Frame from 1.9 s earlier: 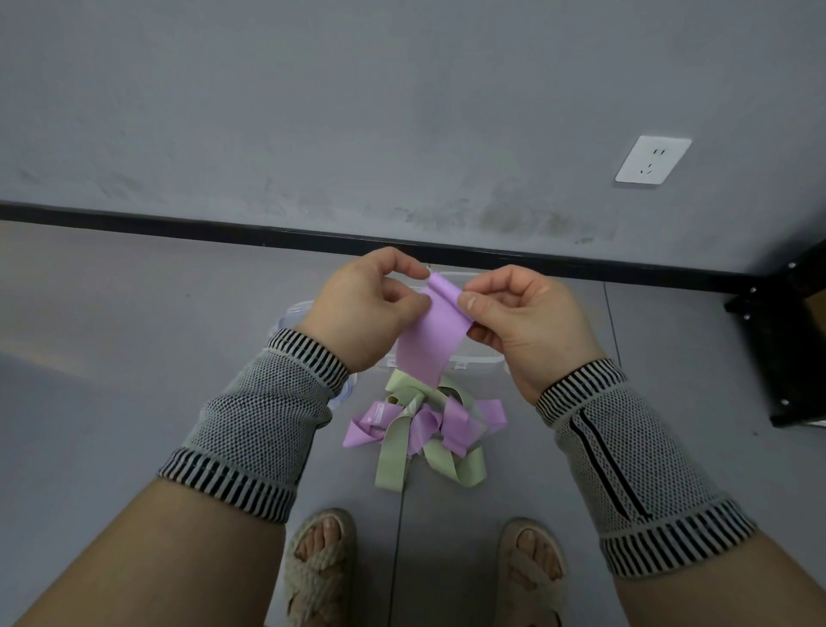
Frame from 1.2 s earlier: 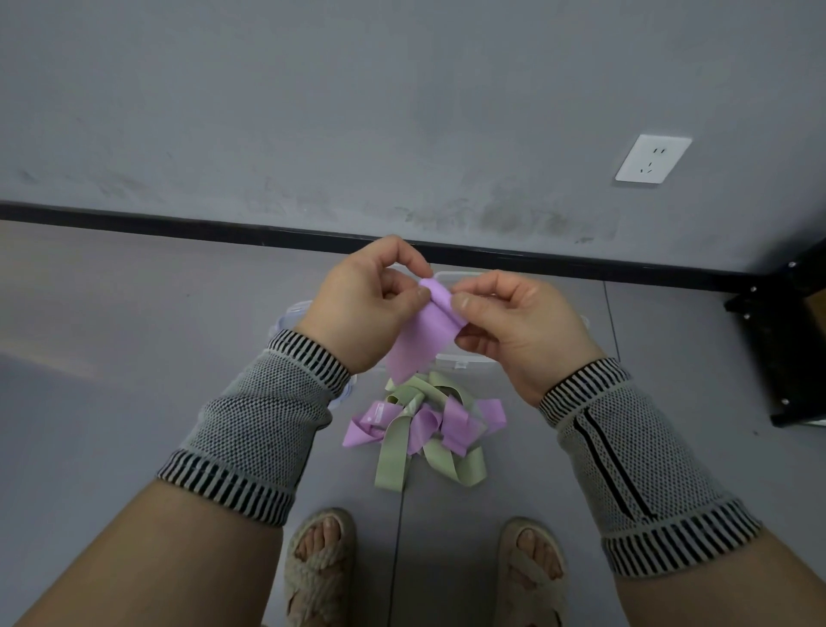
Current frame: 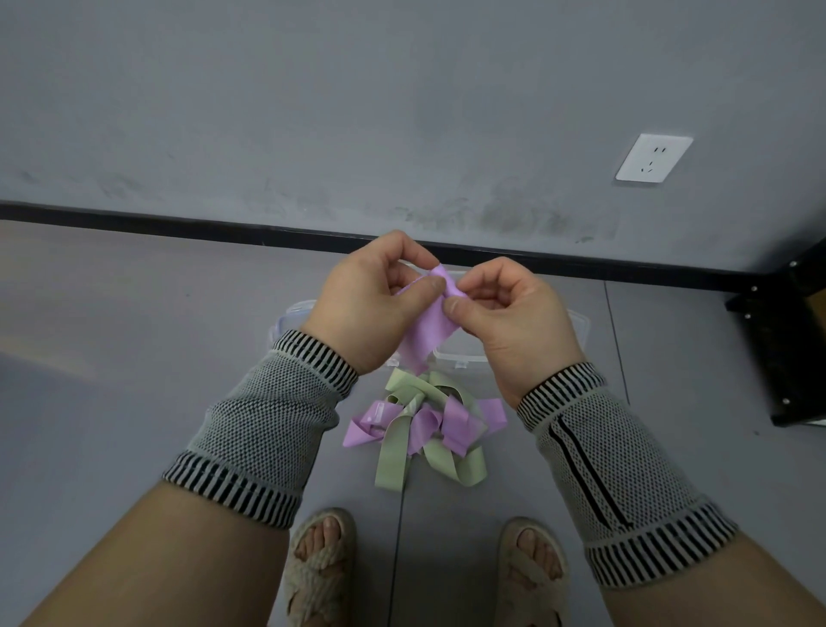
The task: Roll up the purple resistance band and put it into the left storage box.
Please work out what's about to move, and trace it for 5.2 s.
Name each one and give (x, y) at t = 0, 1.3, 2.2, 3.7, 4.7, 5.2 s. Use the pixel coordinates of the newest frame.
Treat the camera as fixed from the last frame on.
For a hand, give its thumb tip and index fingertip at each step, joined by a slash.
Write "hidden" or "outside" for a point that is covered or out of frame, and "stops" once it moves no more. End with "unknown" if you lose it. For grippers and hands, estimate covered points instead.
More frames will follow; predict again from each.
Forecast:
left hand: (440, 276)/(439, 270) (425, 268)/(416, 270) (427, 279)/(428, 252) (417, 274)/(444, 252) (431, 287)/(437, 282) (431, 289)/(413, 268)
right hand: (440, 304)/(454, 290) (450, 292)/(442, 284) (462, 280)/(458, 272) (464, 283)/(467, 268) (437, 311)/(435, 289) (426, 338)/(436, 278)

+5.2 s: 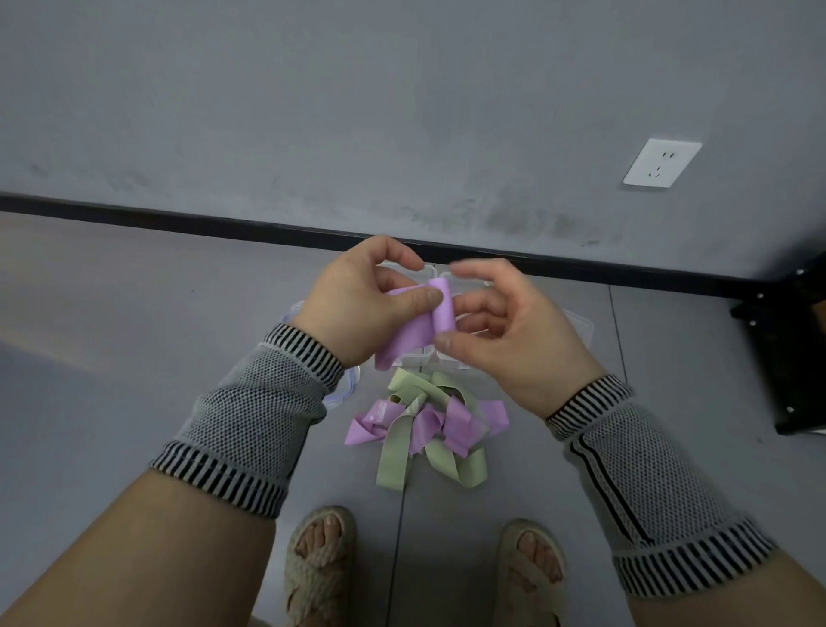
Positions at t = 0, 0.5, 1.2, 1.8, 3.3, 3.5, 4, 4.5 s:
purple resistance band: (426, 318) (423, 336) (443, 297) (438, 288) (441, 308) (438, 304) (443, 293) (450, 302)
left hand: (440, 289)/(423, 268) (425, 305)/(419, 287) (411, 290)/(401, 269) (390, 269)/(388, 246) (446, 279)/(433, 245) (451, 285)/(429, 231) (439, 279)/(428, 232) (461, 280)/(438, 230)
right hand: (433, 338)/(445, 278) (428, 365)/(428, 301) (460, 337)/(471, 264) (458, 330)/(470, 261) (443, 343)/(442, 269) (439, 336)/(444, 256) (452, 310)/(459, 255) (444, 315)/(467, 288)

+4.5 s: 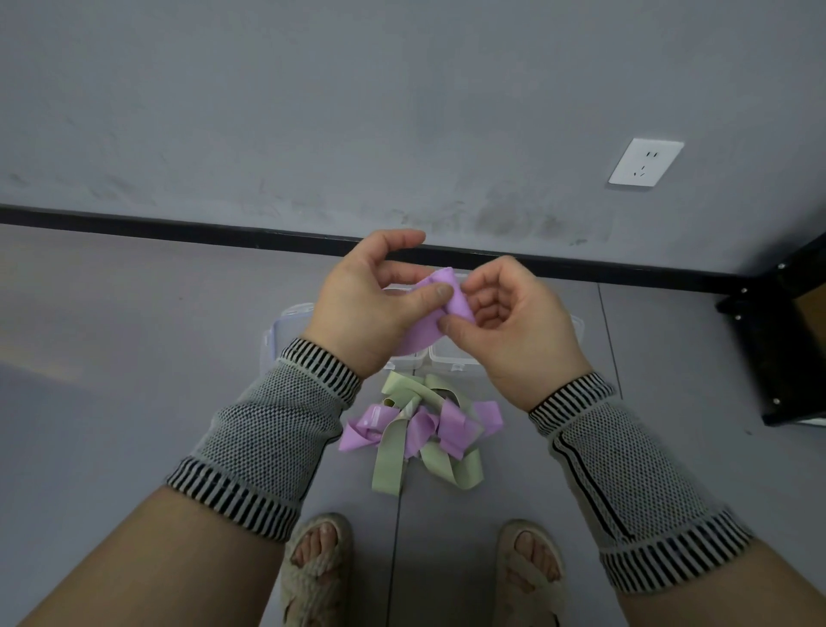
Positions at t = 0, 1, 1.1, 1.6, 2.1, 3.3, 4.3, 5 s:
purple resistance band: (441, 305) (448, 305) (448, 302) (446, 294) (432, 279) (442, 306) (440, 311) (456, 299)
left hand: (451, 283)/(427, 233) (430, 292)/(434, 266) (431, 297)/(432, 267) (434, 290)/(429, 260) (433, 273)/(412, 242) (443, 303)/(431, 276) (432, 286)/(425, 273) (442, 298)/(441, 253)
right hand: (436, 318)/(458, 291) (464, 291)/(465, 275) (462, 295)/(466, 272) (461, 292)/(468, 281) (429, 303)/(447, 287) (419, 334)/(441, 259) (420, 347)/(432, 278) (436, 331)/(446, 260)

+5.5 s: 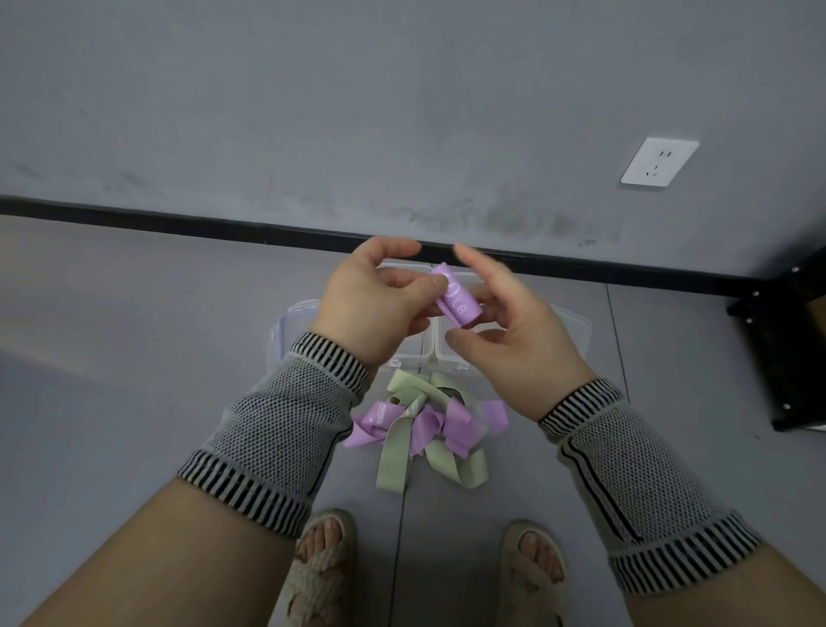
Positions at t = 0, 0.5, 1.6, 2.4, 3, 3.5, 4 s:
purple resistance band: (456, 297) (461, 288) (436, 259) (405, 301) (370, 309) (360, 297) (361, 300)
clear plastic storage box: (410, 341) (410, 341) (410, 341) (410, 341) (362, 305) (382, 324) (382, 324)
left hand: (445, 275)/(428, 249) (434, 276)/(440, 279) (420, 256)/(422, 253) (362, 317)/(362, 297) (352, 327)/(336, 310) (353, 314)/(341, 288) (353, 314)/(342, 287)
right hand: (447, 328)/(454, 240) (479, 288)/(486, 270) (449, 255)/(449, 251) (415, 298)/(419, 299) (379, 305)/(380, 306) (366, 292)/(366, 298) (371, 290)/(376, 296)

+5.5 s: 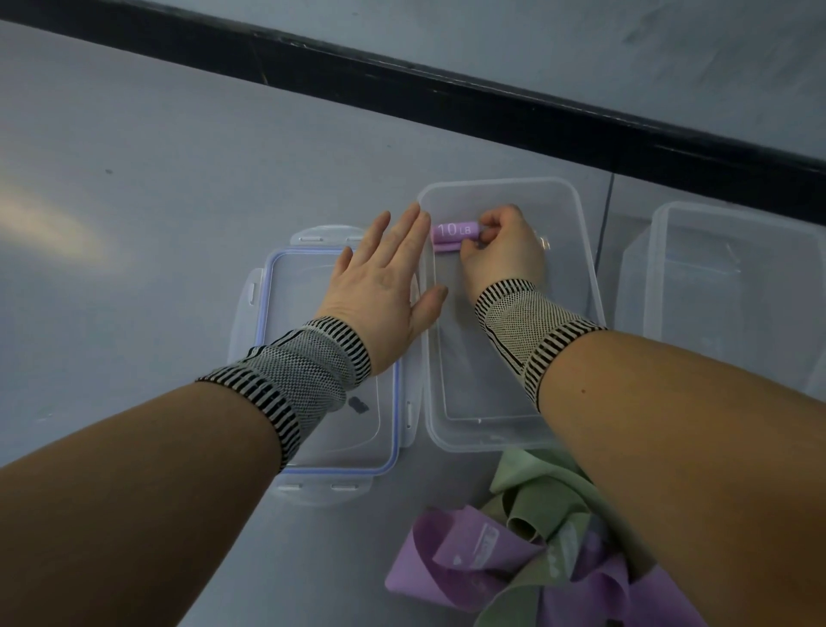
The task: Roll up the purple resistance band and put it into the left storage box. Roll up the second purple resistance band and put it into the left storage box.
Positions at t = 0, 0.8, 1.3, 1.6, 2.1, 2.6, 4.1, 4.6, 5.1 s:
purple resistance band: (465, 556) (465, 556) (465, 556) (465, 556) (577, 597) (577, 594) (593, 602) outside outside
left hand: (439, 284)/(419, 208) (467, 364)/(448, 283) outside/(516, 559) (550, 622)/(546, 530) outside/(559, 548) outside/(567, 551) (622, 626)/outside outside outside
right hand: (468, 233)/(480, 216) (539, 290)/(556, 254) outside (629, 619)/(623, 559) outside/(607, 579) (621, 613)/(612, 596) outside/(624, 580) outside outside

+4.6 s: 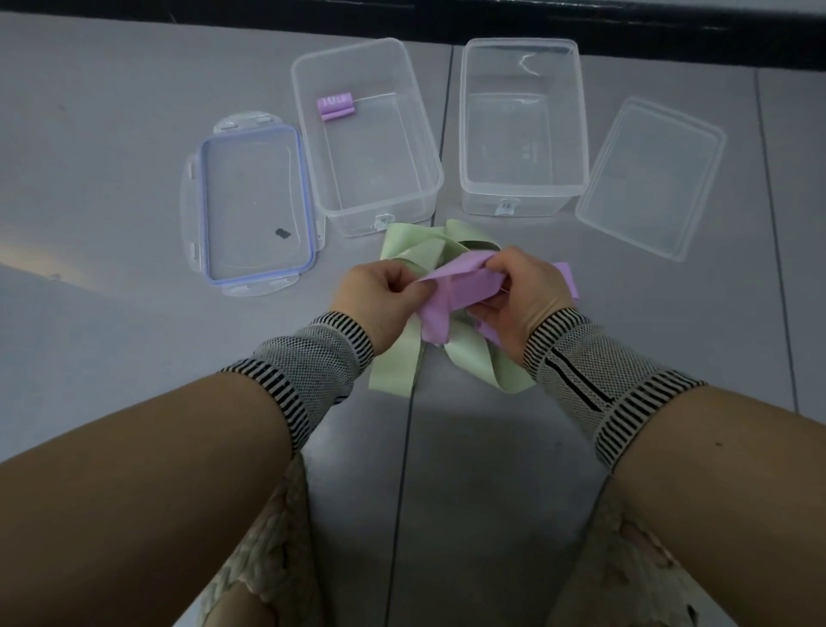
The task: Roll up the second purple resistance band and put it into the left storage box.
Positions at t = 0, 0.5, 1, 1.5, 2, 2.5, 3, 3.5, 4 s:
purple resistance band: (452, 287) (473, 237) outside hidden hidden hidden hidden hidden hidden
left hand: (430, 280)/(423, 297) (445, 178)/(430, 219) unknown
right hand: (482, 269)/(475, 266) (518, 192)/(527, 199) outside unknown

